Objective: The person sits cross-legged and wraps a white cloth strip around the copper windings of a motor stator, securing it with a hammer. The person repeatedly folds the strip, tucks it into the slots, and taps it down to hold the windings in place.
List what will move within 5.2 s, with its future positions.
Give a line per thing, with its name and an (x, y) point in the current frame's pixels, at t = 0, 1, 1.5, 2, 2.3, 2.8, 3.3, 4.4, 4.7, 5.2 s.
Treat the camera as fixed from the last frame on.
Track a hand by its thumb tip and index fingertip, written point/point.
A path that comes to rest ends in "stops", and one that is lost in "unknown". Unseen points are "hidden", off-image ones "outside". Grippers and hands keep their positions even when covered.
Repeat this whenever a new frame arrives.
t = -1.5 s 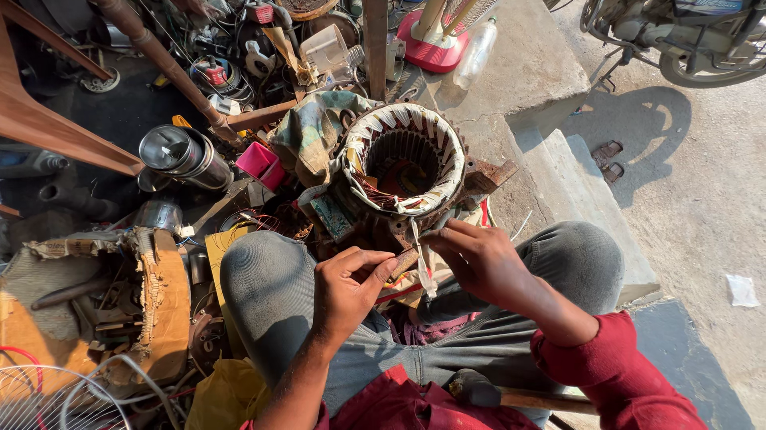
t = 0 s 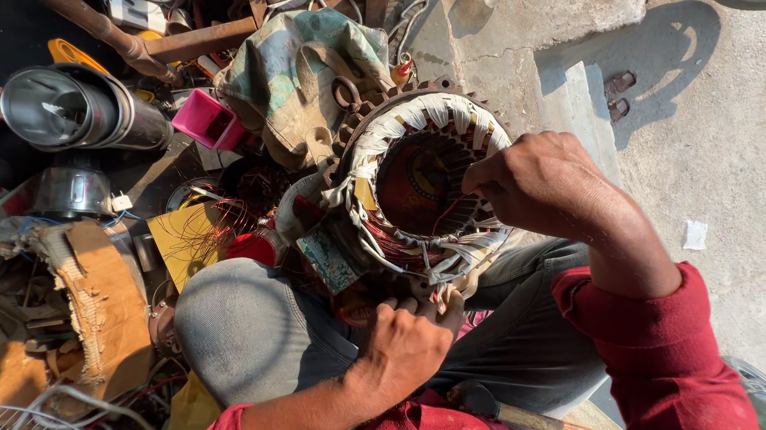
white cloth strip: (445, 293) (497, 323) (458, 317) (455, 325) (459, 308) (458, 310) (443, 249) (346, 362) (406, 321) (436, 234)
thin copper wire needle: (448, 213) (434, 219) (440, 225) (430, 234) hidden hidden hidden hidden hidden (225, 421)
left hand: (438, 328)/(452, 295) (473, 362)/(484, 353) (458, 366)/(457, 367) (448, 368)/(461, 365) (470, 363)/(470, 353) (425, 305)/(425, 290) (361, 354)/(361, 348) outside/(240, 424) (430, 356)/(399, 318) (434, 263)/(429, 243)
right hand: (491, 184)/(467, 188) (491, 194)/(465, 193) (491, 199)/(466, 191) (447, 205)/(439, 209) (437, 232)/(413, 226) (425, 230)/(416, 224) (439, 240)/(440, 202) (471, 299)/(448, 200) (453, 273)/(452, 196) (455, 280)/(472, 194)

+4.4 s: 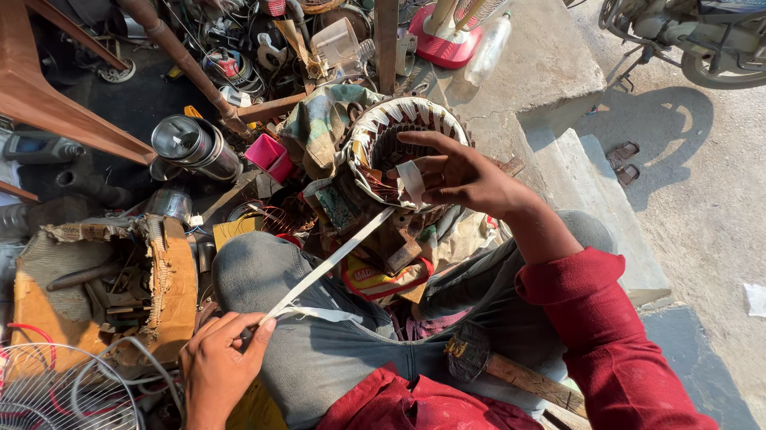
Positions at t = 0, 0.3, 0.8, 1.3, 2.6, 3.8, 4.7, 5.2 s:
white cloth strip: (341, 253) (381, 220) (405, 174) (409, 177) (427, 190) (422, 187) (418, 178) (351, 245)
left hand: (274, 324)/(264, 312) (399, 248)/(374, 210) (406, 197)/(401, 182) (418, 200)/(401, 167) (430, 223)/(435, 190) (431, 221)/(426, 186) (408, 213)/(399, 214) (415, 211)/(417, 201)
right hand: (423, 201)/(402, 134) (416, 196)/(402, 129) (422, 210)/(425, 145) (415, 208)/(421, 204) (465, 204)/(465, 206) (440, 204)/(442, 200) (429, 178)/(433, 177) (401, 165)/(403, 158)

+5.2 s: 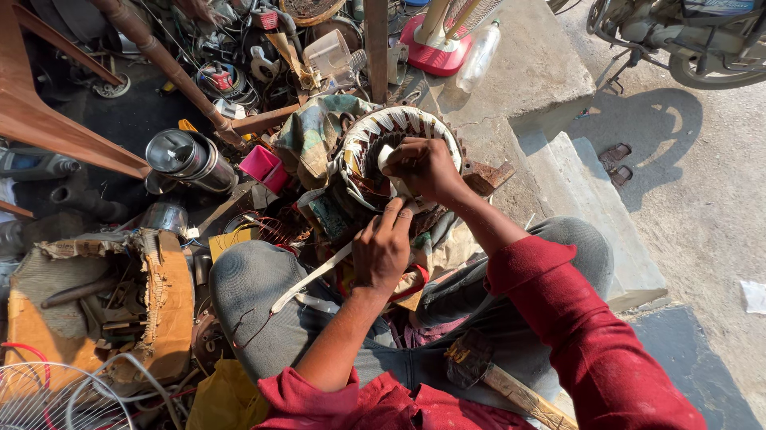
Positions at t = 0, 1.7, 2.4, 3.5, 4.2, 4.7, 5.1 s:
white cloth strip: (341, 254) (319, 332) (320, 324) (394, 281) (402, 271) (429, 281) (422, 271)
black mallet with wooden handle: (491, 374) (491, 374) (491, 374) (491, 374) (491, 374) (491, 374) (464, 354)
left hand: (404, 217)/(405, 208) outside (261, 357)/(273, 368) (400, 252)/(397, 253) (397, 238)/(390, 252) (417, 260)/(402, 269) (413, 255)/(398, 262)
right hand: (388, 173)/(390, 165) (409, 222)/(404, 190) (395, 272)/(401, 271) (403, 285)/(398, 260) (382, 290)/(427, 219) (443, 298)/(454, 228) (525, 380)/(507, 342)

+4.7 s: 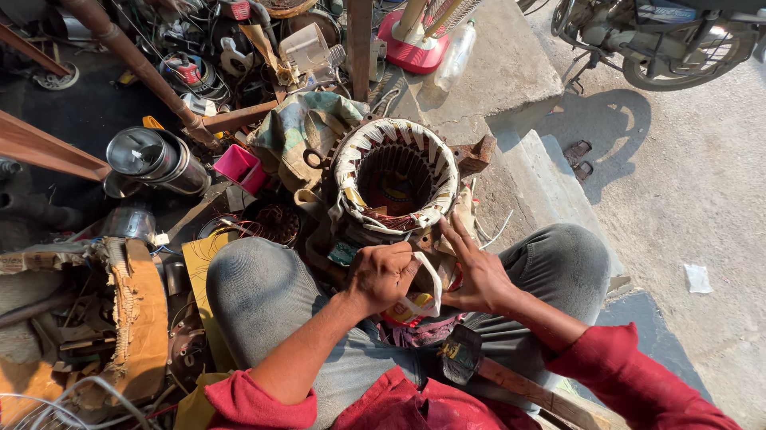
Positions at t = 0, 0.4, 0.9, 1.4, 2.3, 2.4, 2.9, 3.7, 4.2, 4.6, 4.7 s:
white cloth strip: (431, 281) (423, 271) (418, 261) (415, 260) (415, 257) (416, 261) (413, 257) (412, 261) stops
black mallet with wooden handle: (483, 367) (467, 352) (467, 216) (497, 150) (483, 214) (537, 230) (461, 218) (473, 164) (470, 110) (462, 112) (528, 103)
left hand: (418, 260)/(403, 269) (414, 256)/(398, 262) (409, 250)/(395, 259) (405, 252)/(394, 256) (399, 247)/(384, 261) (398, 248)/(384, 262) (398, 247)/(382, 262) (400, 251)/(387, 262) (402, 253)/(391, 262) stops
right hand: (440, 297)/(450, 227) (520, 372)/(501, 337) (492, 255)/(502, 232) (511, 206)/(520, 175) (487, 270)/(502, 247) (492, 264)/(516, 235) (466, 269)/(477, 238) (498, 203)/(489, 160) (506, 158)/(496, 115) (508, 169)/(497, 128) (525, 190)/(545, 145)

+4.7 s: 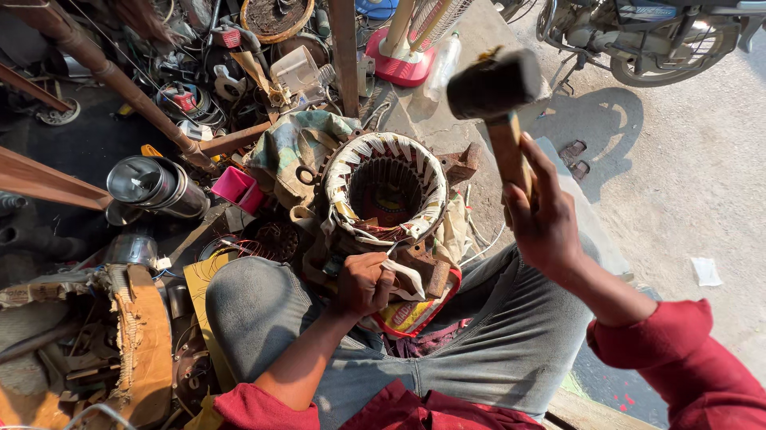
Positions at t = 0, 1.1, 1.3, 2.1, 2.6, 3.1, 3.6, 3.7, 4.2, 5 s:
white cloth strip: (407, 275) (413, 276) (439, 283) (448, 283) (473, 284) (454, 263) (418, 301) (400, 308) (386, 322) (434, 308)
black mallet with wooden handle: (500, 113) (500, 191) (518, 151) (504, 200) (502, 385) stops
left hand: (393, 268)/(385, 276) (408, 272)/(392, 282) (435, 272)/(422, 285) (433, 272)/(423, 286) (470, 281)/(458, 286) (458, 284)/(442, 296) (355, 320)/(344, 299) (327, 321)/(327, 304) (327, 296)/(347, 295) (421, 325)/(400, 283)
right hand: (507, 197)/(523, 153) (506, 249)/(521, 214) (528, 223)/(544, 177) (537, 262)/(537, 224) (522, 402)/(512, 371) (490, 388)/(493, 345) (477, 270)/(470, 255) (483, 265)/(475, 247) (400, 325)/(389, 319) (456, 287)/(449, 280)

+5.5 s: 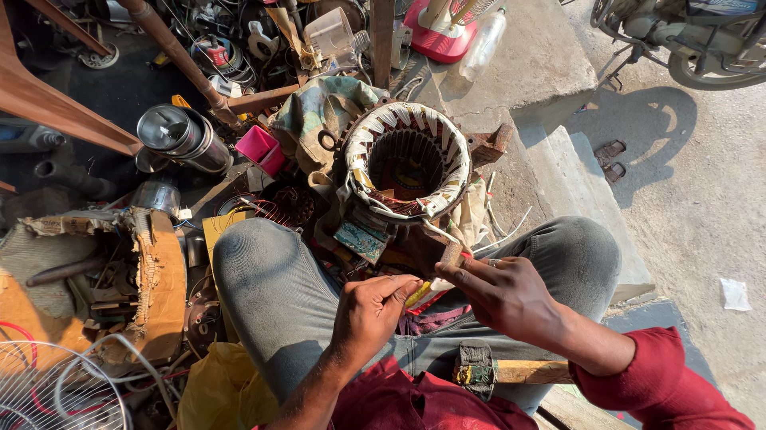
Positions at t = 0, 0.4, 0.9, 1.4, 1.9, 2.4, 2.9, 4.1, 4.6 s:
white cloth strip: (443, 282) (472, 256) (461, 223) (464, 218) (447, 231) (431, 227) (449, 231) (464, 236) (429, 199)
thin copper wire needle: hidden hidden (432, 166) (422, 181) (419, 184) (418, 194) hidden hidden hidden
left hand: (414, 278)/(416, 270) (427, 251)/(428, 233) (457, 251)/(452, 240) (458, 251)/(458, 246) (434, 268)/(425, 252) (423, 268)/(403, 251) (445, 289)/(441, 273) (353, 260)/(361, 270) (394, 245)/(379, 233)
right hand: (465, 290)/(442, 263) (490, 190)/(477, 175) (453, 155)/(441, 153) (446, 154)/(434, 158) (449, 167)/(437, 166) (439, 190)/(437, 187) (423, 204)/(416, 200) (417, 201)/(418, 194) (456, 226)/(418, 180)

